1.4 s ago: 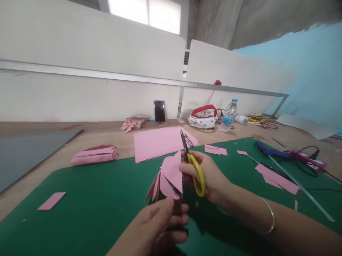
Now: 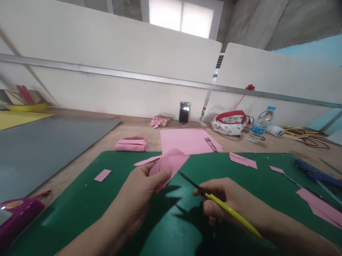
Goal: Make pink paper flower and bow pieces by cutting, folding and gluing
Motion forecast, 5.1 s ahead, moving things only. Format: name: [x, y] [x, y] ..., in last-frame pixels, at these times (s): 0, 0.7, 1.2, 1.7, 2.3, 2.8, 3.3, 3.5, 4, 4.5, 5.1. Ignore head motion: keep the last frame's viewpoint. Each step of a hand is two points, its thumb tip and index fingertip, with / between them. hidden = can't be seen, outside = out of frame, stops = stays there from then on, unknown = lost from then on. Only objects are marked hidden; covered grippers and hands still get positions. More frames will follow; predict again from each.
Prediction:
yellow and red handled scissors: [211, 198] [208, 201] [208, 201] [207, 202] [206, 203] [205, 204] stops
pink paper flower cutout: [166, 166] [171, 168] [171, 169] [171, 169] [171, 169] [175, 171] [175, 171] [174, 171] [179, 174] [177, 176] [179, 177]
left hand: [177, 169]/[178, 167] [184, 176]/[182, 182] [185, 176]/[183, 181] [186, 176]/[185, 180] [184, 176]/[183, 183] [188, 181]/[189, 185] [189, 182]/[188, 186] [187, 182]/[186, 187] [193, 191]/[194, 191] [192, 194]/[189, 197] [197, 197]/[190, 203]
right hand: [200, 207]/[195, 207] [193, 209]/[195, 213] [193, 211]/[196, 215] [192, 211]/[194, 208] [191, 211]/[194, 215] [189, 212]/[191, 212] [188, 210]/[192, 214] [188, 210]/[192, 216] [190, 210]/[184, 211] [191, 213]/[192, 219] [198, 217]/[191, 199]

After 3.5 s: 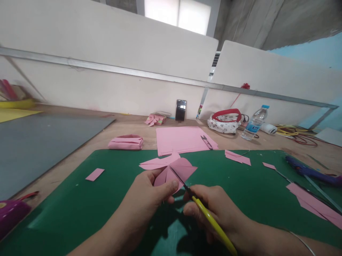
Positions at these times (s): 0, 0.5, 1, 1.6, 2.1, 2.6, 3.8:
pink paper flower cutout: [168, 169] [173, 172] [171, 173] [173, 174] [173, 177] [176, 176] [169, 165]
left hand: [181, 180]/[181, 185] [187, 188]/[188, 188] [186, 191]/[183, 194] [191, 194]/[184, 200] [193, 197]/[190, 199] [193, 192]/[189, 192] [184, 176]/[179, 167]
right hand: [182, 207]/[187, 212] [184, 207]/[178, 209] [186, 209]/[186, 215] [192, 214]/[185, 196] [191, 215]/[174, 195] [191, 208]/[178, 191] [188, 208]/[197, 206]

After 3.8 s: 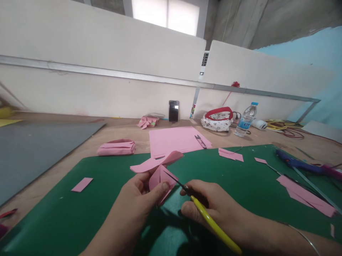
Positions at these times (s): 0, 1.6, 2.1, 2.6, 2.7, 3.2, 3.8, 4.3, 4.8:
pink paper flower cutout: [160, 169] [162, 173] [163, 173] [164, 173] [164, 173] [164, 174] [168, 179] stops
right hand: [179, 212]/[189, 208] [180, 208]/[188, 212] [179, 211]/[191, 213] [177, 213]/[192, 212] [177, 213]/[192, 212] [176, 213]/[191, 214] [180, 220]/[184, 212] [190, 217]/[185, 214] [189, 216]/[188, 215]

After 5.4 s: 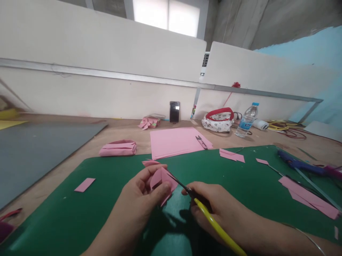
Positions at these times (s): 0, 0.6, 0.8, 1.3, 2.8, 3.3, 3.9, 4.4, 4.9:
yellow and red handled scissors: [199, 203] [204, 192] [203, 190] [203, 182] [213, 183] [213, 183] [212, 173] [216, 152] [204, 181]
pink paper flower cutout: [155, 166] [148, 182] [148, 182] [148, 182] [159, 177] [164, 174] [156, 168] [155, 167] [152, 165]
pink paper petal piece: [164, 183] [148, 163] [135, 153] hidden hidden hidden hidden hidden hidden
left hand: [174, 179]/[170, 170] [155, 163]/[145, 150] [143, 155]/[136, 141] unknown
right hand: [197, 213]/[188, 209] [199, 198]/[190, 195] [198, 195]/[191, 193] [200, 182]/[197, 178] [174, 166]/[159, 155] [177, 168]/[166, 152] [224, 177]/[212, 172] [220, 156]/[209, 147] [211, 208]/[187, 183]

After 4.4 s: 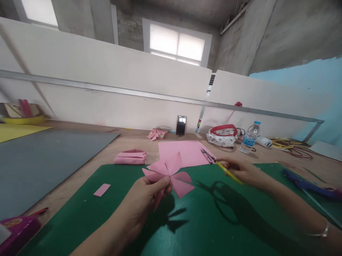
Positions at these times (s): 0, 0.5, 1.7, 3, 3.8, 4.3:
yellow and red handled scissors: [222, 166] [213, 192] [205, 203] [202, 204] [212, 204] [200, 212]
pink paper flower cutout: [169, 176] [166, 174] [174, 182] [176, 186] [169, 178] [164, 174]
left hand: [172, 176]/[173, 185] [170, 175]/[169, 185] [180, 187]/[180, 184] [186, 192]/[189, 184] [175, 180]/[177, 173] [173, 180]/[173, 172]
right hand: [226, 170]/[215, 161] [220, 218]/[197, 193] [202, 219]/[194, 213] [197, 217]/[191, 222] [215, 224]/[204, 215] [197, 232]/[189, 215]

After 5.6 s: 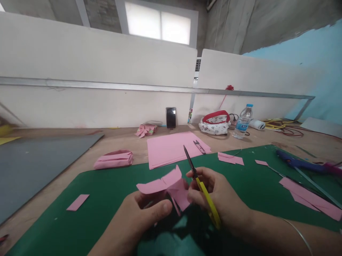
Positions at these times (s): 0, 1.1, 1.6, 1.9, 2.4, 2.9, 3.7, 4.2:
yellow and red handled scissors: [201, 186] [198, 194] [231, 145] [242, 160] [247, 160] stops
pink paper flower cutout: [166, 187] [158, 186] [154, 181] [160, 185] [184, 210] [187, 212] [179, 204] [179, 202]
small pink paper offcut: [182, 197] [177, 199] [215, 148] [224, 154] stops
left hand: [177, 197]/[175, 185] [169, 188]/[173, 184] [163, 184]/[164, 191] [170, 190]/[172, 191] [198, 225]/[200, 224] [197, 229]/[200, 218] [176, 195]/[177, 213] [182, 207]/[178, 215]
right hand: [187, 198]/[185, 179] [183, 206]/[183, 185] [224, 148]/[224, 141] [229, 150]/[230, 147] [193, 207]/[182, 190] [198, 212]/[184, 200] [192, 201]/[187, 183] [193, 199]/[187, 182]

